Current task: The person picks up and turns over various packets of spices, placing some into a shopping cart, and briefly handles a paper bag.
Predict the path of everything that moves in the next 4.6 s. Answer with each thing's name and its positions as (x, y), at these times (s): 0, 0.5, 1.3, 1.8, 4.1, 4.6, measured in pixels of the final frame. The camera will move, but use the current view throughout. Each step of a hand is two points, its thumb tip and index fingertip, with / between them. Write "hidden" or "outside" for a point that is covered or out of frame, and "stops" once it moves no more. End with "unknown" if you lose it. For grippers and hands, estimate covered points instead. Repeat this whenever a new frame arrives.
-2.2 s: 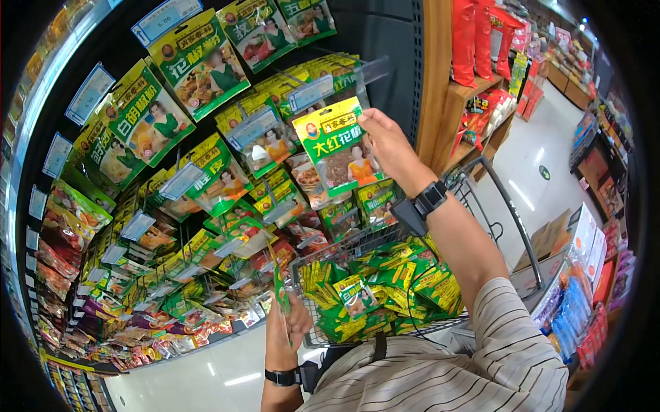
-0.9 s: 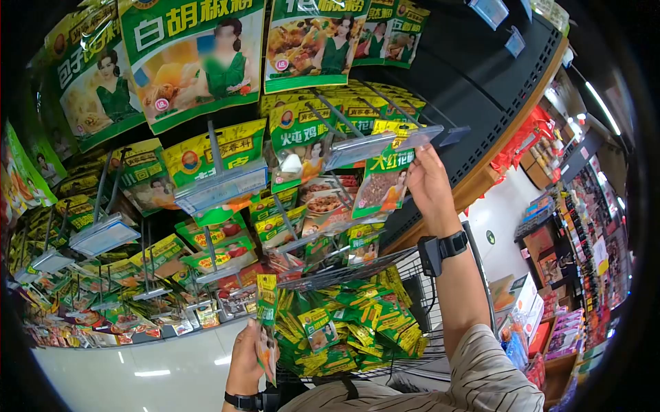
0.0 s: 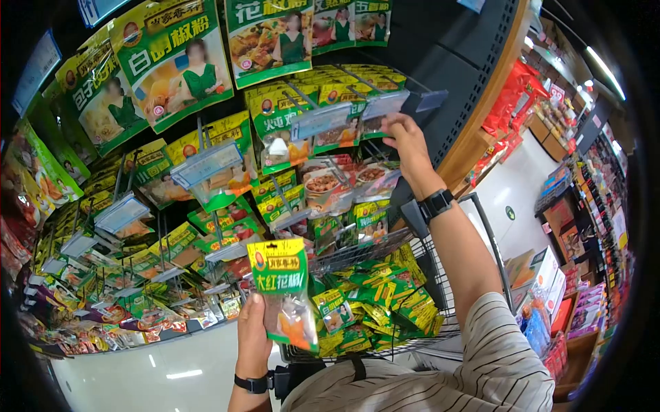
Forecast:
green and yellow Sichuan peppercorn packet: (284, 294) (332, 260) (369, 164) (364, 151) hidden (343, 124)
left hand: (254, 293)/(272, 292) (315, 282)/(315, 291) (286, 306)/(292, 303) (272, 311)/(281, 311) (306, 319)/(311, 320) (346, 317)/(346, 320)
right hand: (392, 121)/(385, 119) (377, 233)/(361, 233) (391, 138)/(378, 134) (385, 122)/(374, 119) (394, 185)/(387, 190) (444, 268)/(439, 270)

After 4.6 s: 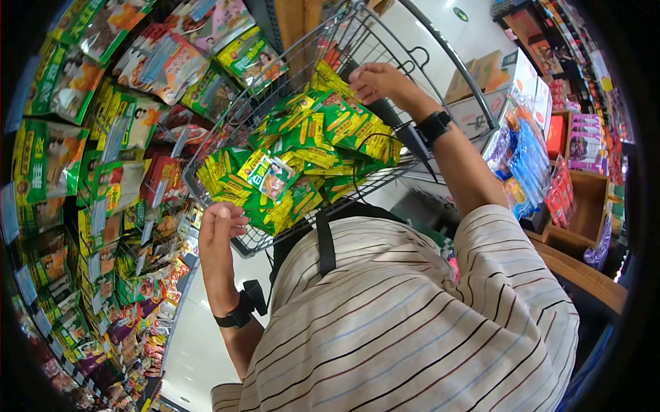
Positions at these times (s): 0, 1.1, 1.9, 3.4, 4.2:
green and yellow Sichuan peppercorn packet: (349, 124) (344, 122) (282, 132) (322, 106) (311, 106)
left hand: (221, 208)/(232, 207) (238, 204)/(246, 204) (262, 153)/(267, 147) (336, 200)/(327, 150) (326, 209)/(317, 157)
right hand: (356, 76)/(352, 81) (349, 117)/(355, 124) (336, 80)/(333, 95) (320, 126)/(284, 120) (306, 115)/(269, 127)

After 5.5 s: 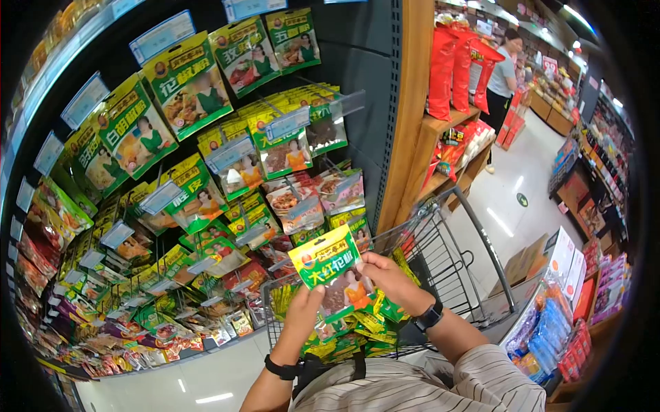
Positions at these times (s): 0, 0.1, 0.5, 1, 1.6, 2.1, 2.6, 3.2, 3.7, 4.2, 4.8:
green and yellow Sichuan peppercorn packet: (332, 274) (328, 270) (313, 222) (289, 166) (287, 158) (291, 156) (286, 154) (280, 152) stops
left hand: (322, 290)/(324, 281) (314, 282)/(319, 274) (280, 277)/(288, 269) (249, 305)/(258, 302) (242, 309)/(253, 307) (246, 313)/(256, 311) (256, 320)/(265, 320) (315, 320)/(319, 321) (332, 326)/(331, 327) (338, 326)/(335, 329) (340, 325)/(337, 329)
right hand: (359, 266)/(354, 270) (354, 255)/(349, 259) (324, 195)/(314, 189) (299, 136)/(293, 132) (301, 126)/(298, 120) (304, 129)/(300, 125) (324, 163)/(326, 167) (429, 265)/(425, 267) (413, 279)/(411, 282) (397, 270)/(393, 271) (388, 270)/(387, 271)

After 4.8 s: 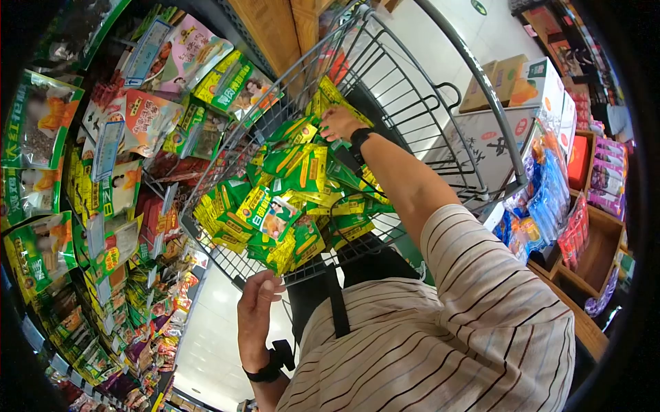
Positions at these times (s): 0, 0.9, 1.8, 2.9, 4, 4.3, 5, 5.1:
green and yellow five-spice powder packet: hidden (304, 129) (305, 129) (272, 208) (216, 296) (218, 305) (217, 302) (213, 293)
left hand: (268, 281)/(271, 274) (268, 277)/(272, 271) (270, 278)/(274, 273) (309, 245)/(264, 209) (217, 321)/(211, 292) (217, 330)/(214, 306) (214, 329)/(219, 319) (217, 326)/(219, 320)
right hand: (319, 119)/(319, 119) (317, 118)/(315, 121) (315, 111)/(315, 115) (295, 235)/(297, 232) (257, 301)/(255, 295) (258, 312)/(257, 304) (261, 306)/(264, 304) (265, 295)/(270, 296)

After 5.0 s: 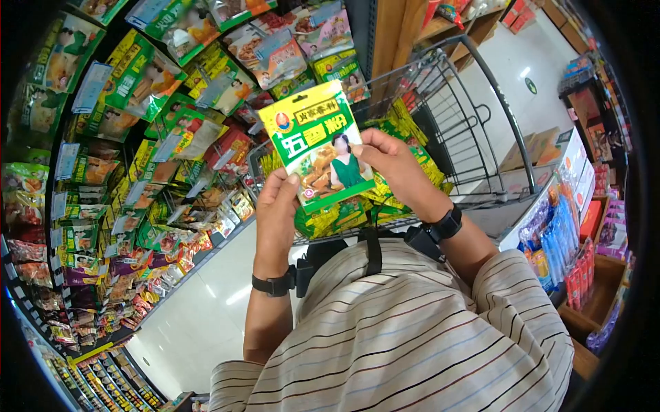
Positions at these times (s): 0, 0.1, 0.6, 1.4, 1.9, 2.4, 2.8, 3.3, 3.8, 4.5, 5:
green and yellow five-spice powder packet: (317, 146) (316, 141) (305, 135) (314, 127) (316, 123) (304, 15) outside outside outside outside outside
left hand: (295, 173)/(301, 171) (296, 175)/(298, 175) (280, 168)/(288, 164) (290, 162)/(297, 151) (293, 159)/(301, 151) (284, 55)/(289, 40) outside outside outside outside outside
right hand: (357, 149)/(356, 155) (360, 148)/(360, 156) (347, 136)/(339, 138) (358, 127)/(351, 130) (362, 125)/(353, 126) (385, 27)/(366, 33) outside outside (337, 127)/(314, 68) (342, 155)/(321, 99) (343, 112)/(311, 45)

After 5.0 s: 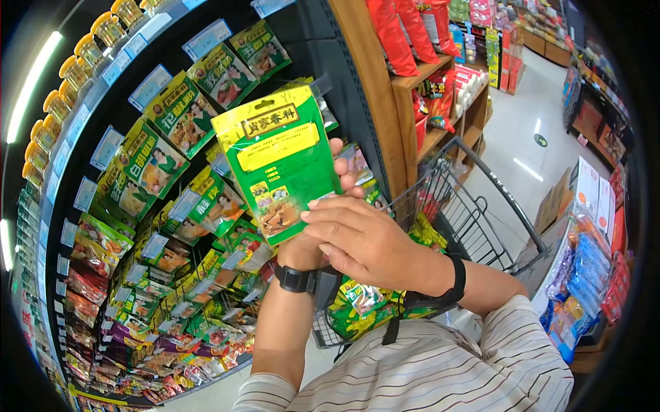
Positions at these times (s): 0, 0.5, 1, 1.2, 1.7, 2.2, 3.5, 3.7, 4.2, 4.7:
green and yellow five-spice powder packet: (278, 164) (307, 115) (268, 80) (262, 79) (267, 83) (261, 68) (282, 40) (285, 40) (278, 48) hidden
left hand: (290, 162)/(332, 146) (277, 124)/(290, 122) (245, 82)/(255, 80) (241, 81)/(250, 79) (245, 86)/(254, 82) (241, 71)/(247, 65) (266, 40)/(271, 38) (269, 41)/(273, 38) (265, 57)/(265, 59) unknown
right hand: (329, 247)/(312, 225) (329, 117)/(320, 114) (296, 22)/(298, 28) (299, 28)/(300, 34) (323, 29)/(328, 42) outside outside outside outside/(300, 3) unknown

